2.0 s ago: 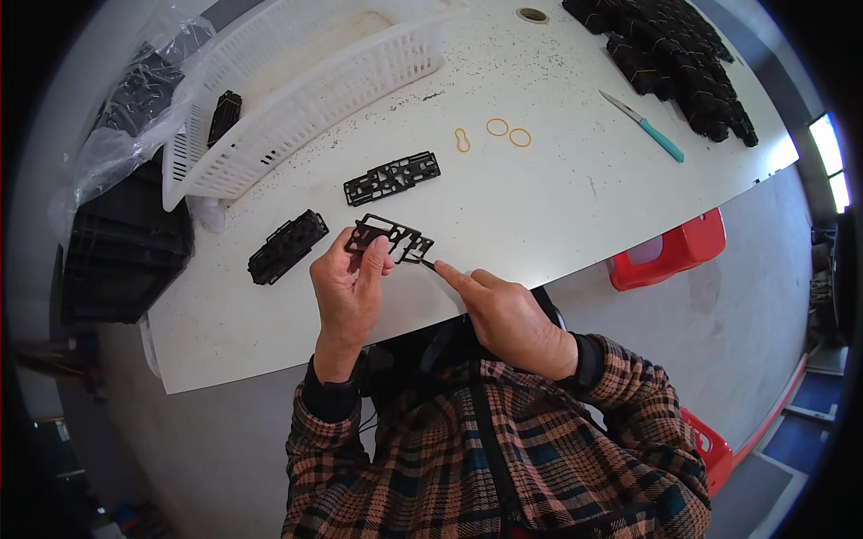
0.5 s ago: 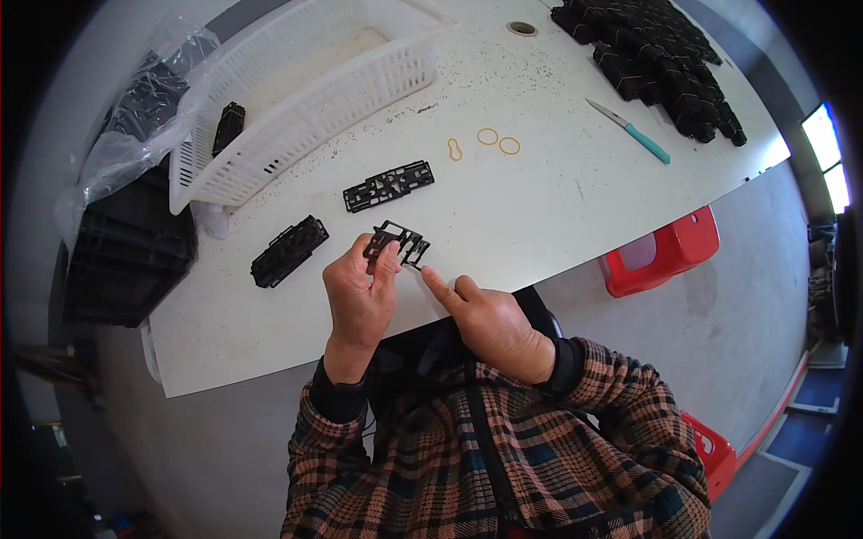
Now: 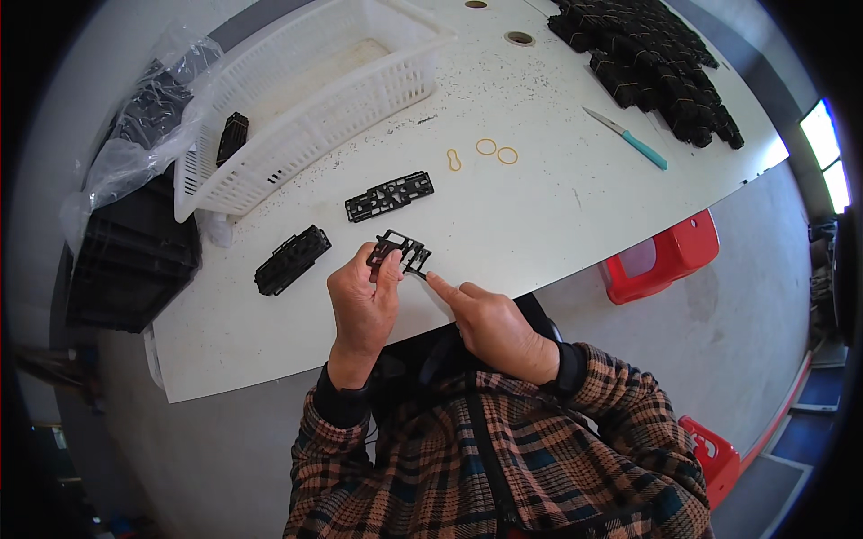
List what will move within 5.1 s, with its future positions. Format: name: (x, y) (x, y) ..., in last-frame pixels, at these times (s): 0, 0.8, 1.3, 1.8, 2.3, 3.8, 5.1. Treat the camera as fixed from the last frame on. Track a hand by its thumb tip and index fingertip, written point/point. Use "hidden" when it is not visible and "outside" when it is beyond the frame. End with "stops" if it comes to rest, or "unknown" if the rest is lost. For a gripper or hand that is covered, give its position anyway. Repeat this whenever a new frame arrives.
black plastic frame with cutouts: (401, 255) (397, 256) (395, 255) (394, 258) (395, 258) (359, 166) (385, 159)
black pen-shaped trimming tool: (423, 276) (426, 277) (417, 278) (418, 281) (424, 280) (534, 199) (534, 199)
left hand: (395, 251)/(393, 264) (395, 254)/(388, 266) (393, 254)/(388, 265) (392, 257)/(387, 268) (391, 257)/(386, 268) (334, 188)/(346, 189) (353, 169)/(368, 173)
right hand: (463, 313)/(431, 272) (471, 313)/(436, 276) (467, 318)/(429, 280) (467, 316)/(430, 279) (469, 317)/(436, 276) (395, 368)/(381, 329) (384, 372)/(388, 322)

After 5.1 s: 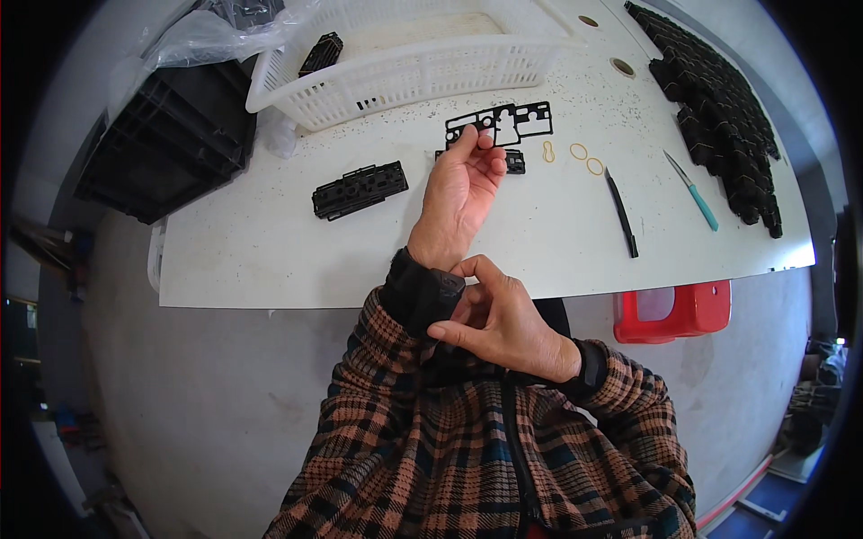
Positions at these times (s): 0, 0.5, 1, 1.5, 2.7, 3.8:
black plastic frame with cutouts: (499, 125) (494, 116) (501, 120) (509, 145) (511, 211) (528, 239)
left hand: (463, 122)/(477, 132) (463, 125)/(474, 128) (469, 128)/(480, 134) (471, 141)/(481, 150) (458, 239)/(466, 231) (477, 195)/(474, 159)
right hand: (437, 330)/(453, 281) (450, 324)/(433, 248) (450, 317)/(435, 255) (538, 194)/(543, 162) (557, 185)/(550, 178) (573, 223)/(557, 218)

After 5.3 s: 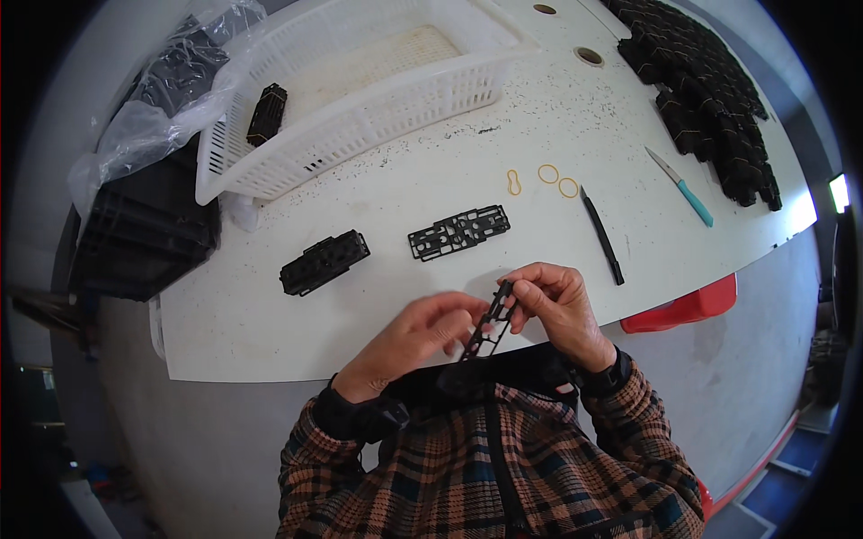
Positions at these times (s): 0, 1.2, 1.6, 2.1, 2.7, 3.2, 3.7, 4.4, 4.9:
black plastic frame with cutouts: (489, 322) (481, 304) (486, 293) (469, 306) (453, 279) (467, 288) (473, 312) (458, 259) (456, 247)
left hand: (471, 321)/(479, 299) (426, 258)/(418, 230) (431, 262)/(421, 238) (464, 281)/(465, 289) (434, 255)/(432, 263) (436, 283)/(433, 292) (436, 312)/(438, 305) (463, 284)/(467, 283) (470, 275)/(470, 272)
right hand: (518, 279)/(501, 283) (508, 255)/(509, 216) (519, 244)/(506, 224) (498, 250)/(481, 245) (481, 307)/(486, 246) (500, 326)/(489, 300) (509, 286)/(501, 289) (481, 318)/(483, 262) (478, 290)/(480, 230)

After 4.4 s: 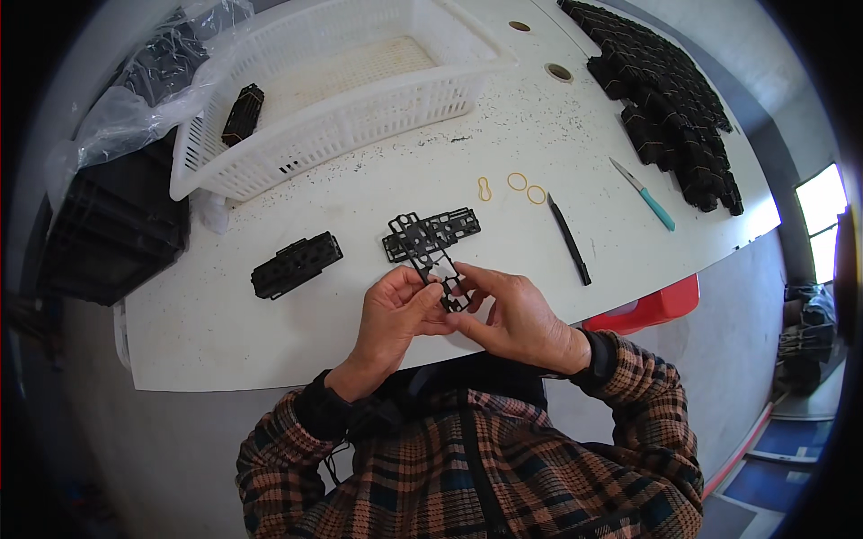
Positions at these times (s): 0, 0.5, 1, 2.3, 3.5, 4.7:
black plastic frame with cutouts: (431, 260) (430, 248) (427, 252) (430, 239) stops
left hand: (437, 284)/(440, 284) (443, 276)/(443, 274) (435, 273)/(429, 262) (391, 264)/(385, 234) (393, 267)/(389, 237) (424, 261)/(421, 229)
right hand: (455, 317)/(456, 263) (452, 290)/(453, 232) (459, 276)/(451, 226) (465, 248)/(446, 218) (464, 250)/(446, 223) (459, 243)/(443, 212)

